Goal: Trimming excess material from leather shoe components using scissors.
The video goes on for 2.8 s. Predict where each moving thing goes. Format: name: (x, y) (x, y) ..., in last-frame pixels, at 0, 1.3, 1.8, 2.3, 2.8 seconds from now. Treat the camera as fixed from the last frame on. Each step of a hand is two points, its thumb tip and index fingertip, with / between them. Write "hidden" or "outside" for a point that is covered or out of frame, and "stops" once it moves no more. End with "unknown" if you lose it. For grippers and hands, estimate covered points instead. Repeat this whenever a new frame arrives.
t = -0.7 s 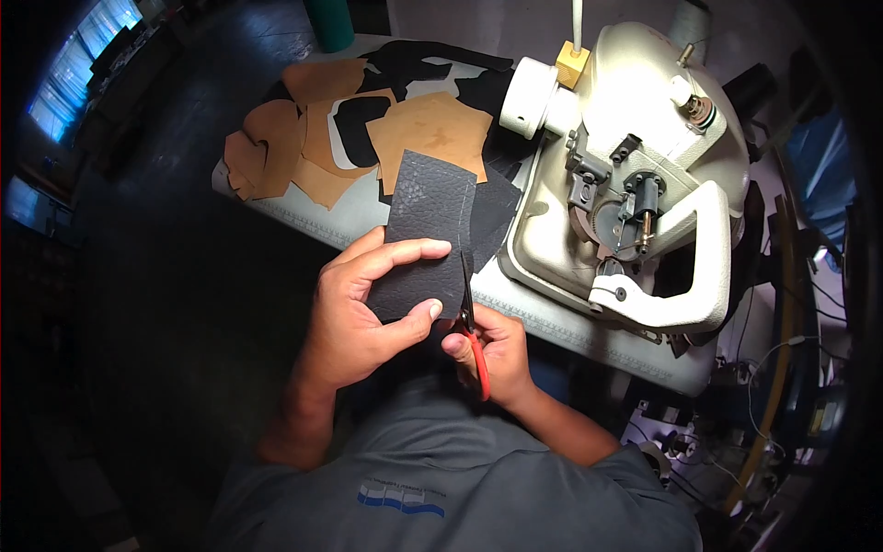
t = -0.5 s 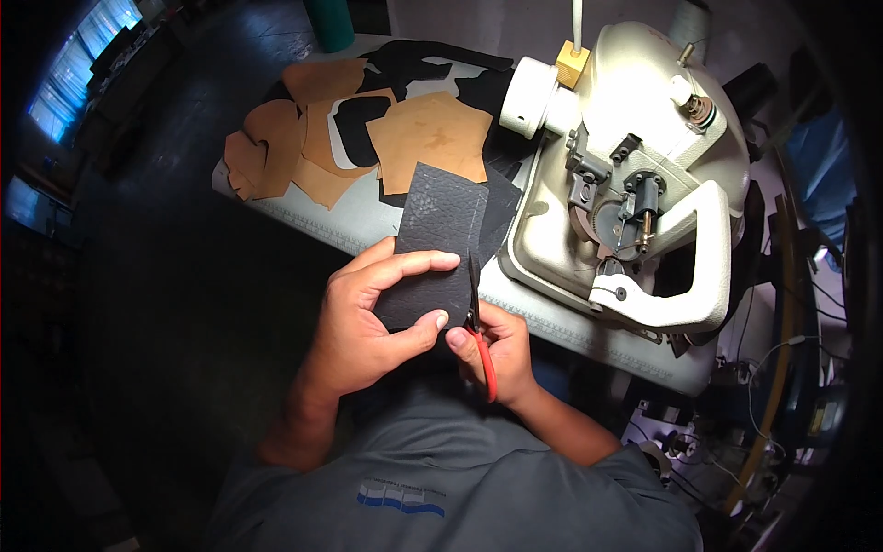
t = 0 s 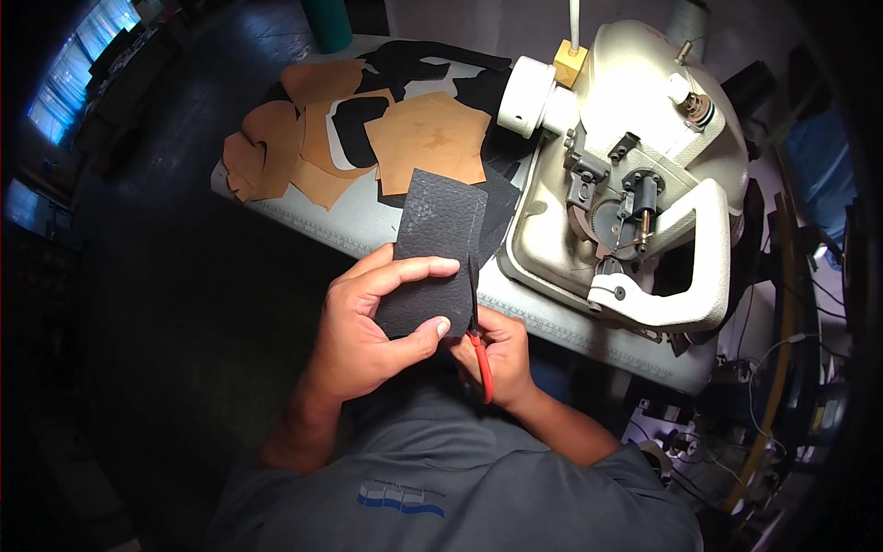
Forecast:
black textured leather piece: (435, 253) (434, 281) (442, 288) (448, 292) (456, 300)
red-handled scissors: (476, 335) (482, 347) (491, 362) (490, 365) (492, 372)
left hand: (444, 329)/(452, 270) (439, 294)/(442, 239) (448, 297)/(446, 242) (457, 303)/(452, 248) (463, 313)/(458, 259)
right hand: (445, 333)/(439, 322) (444, 349)/(437, 323) (449, 354)/(446, 329) (450, 349)/(446, 326) (456, 338)/(450, 319)

